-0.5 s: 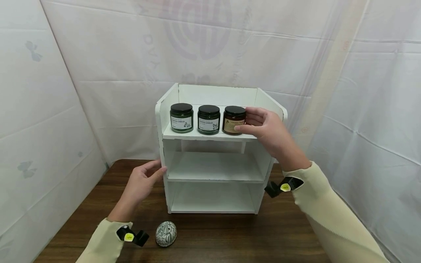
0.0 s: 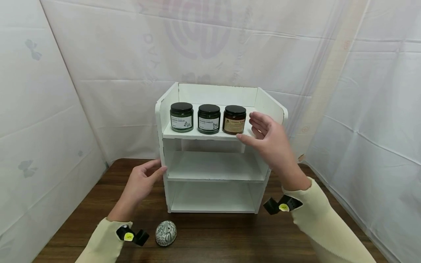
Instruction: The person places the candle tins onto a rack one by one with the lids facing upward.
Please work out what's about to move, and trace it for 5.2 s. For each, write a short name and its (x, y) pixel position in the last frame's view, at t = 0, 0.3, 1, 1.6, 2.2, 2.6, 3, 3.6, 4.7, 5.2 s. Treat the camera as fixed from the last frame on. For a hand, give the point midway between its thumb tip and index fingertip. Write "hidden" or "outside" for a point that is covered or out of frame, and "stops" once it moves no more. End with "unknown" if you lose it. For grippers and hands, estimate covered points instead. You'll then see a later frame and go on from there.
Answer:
right hand: (239, 124) (237, 132) (221, 164) (207, 181) (193, 198) (184, 207) (177, 214) (163, 227) (155, 232) (155, 233)

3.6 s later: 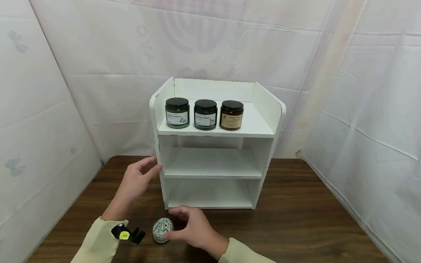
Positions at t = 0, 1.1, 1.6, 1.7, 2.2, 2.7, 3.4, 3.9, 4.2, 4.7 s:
right hand: (160, 224) (152, 230) stops

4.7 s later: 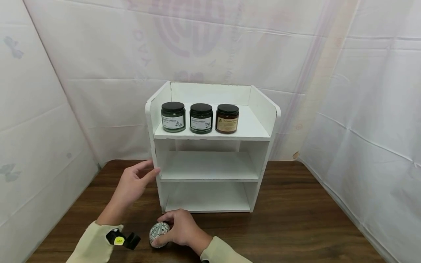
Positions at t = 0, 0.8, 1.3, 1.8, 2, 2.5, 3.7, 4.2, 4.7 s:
round green-and-white patterned candle tin: (160, 235) (160, 234) (161, 234) (160, 235) (160, 234) (160, 235) (165, 229) (167, 226) (170, 221)
right hand: (149, 234) (149, 236) (150, 235) (151, 236) (151, 235) (152, 235) (157, 228) (160, 225) (162, 220)

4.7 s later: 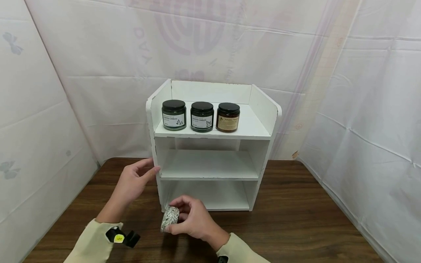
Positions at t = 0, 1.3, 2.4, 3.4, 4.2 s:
round green-and-white patterned candle tin: (170, 219) (173, 209) (179, 201) (182, 199) (183, 198)
right hand: (162, 218) (167, 207) (171, 200) (175, 197) (177, 198)

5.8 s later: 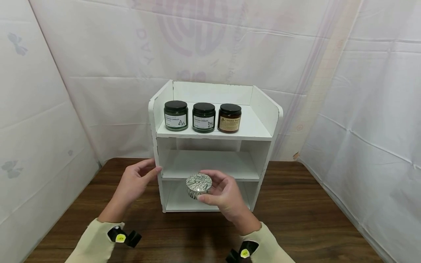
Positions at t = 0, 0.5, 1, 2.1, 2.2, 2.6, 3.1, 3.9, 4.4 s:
round green-and-white patterned candle tin: (199, 186) (205, 180) (210, 175) (218, 167) (220, 167) (226, 162) (234, 155) (246, 145) (252, 136)
right hand: (193, 186) (198, 180) (203, 174) (211, 167) (212, 165) (220, 160) (230, 155) (242, 144) (249, 136)

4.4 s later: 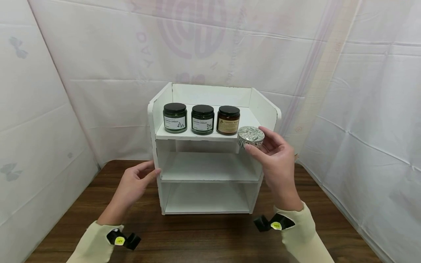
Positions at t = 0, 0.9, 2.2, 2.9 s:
round green-and-white patterned candle tin: (251, 138) (253, 130) (251, 128) (251, 127)
right hand: (247, 138) (250, 129) (246, 127) (247, 125)

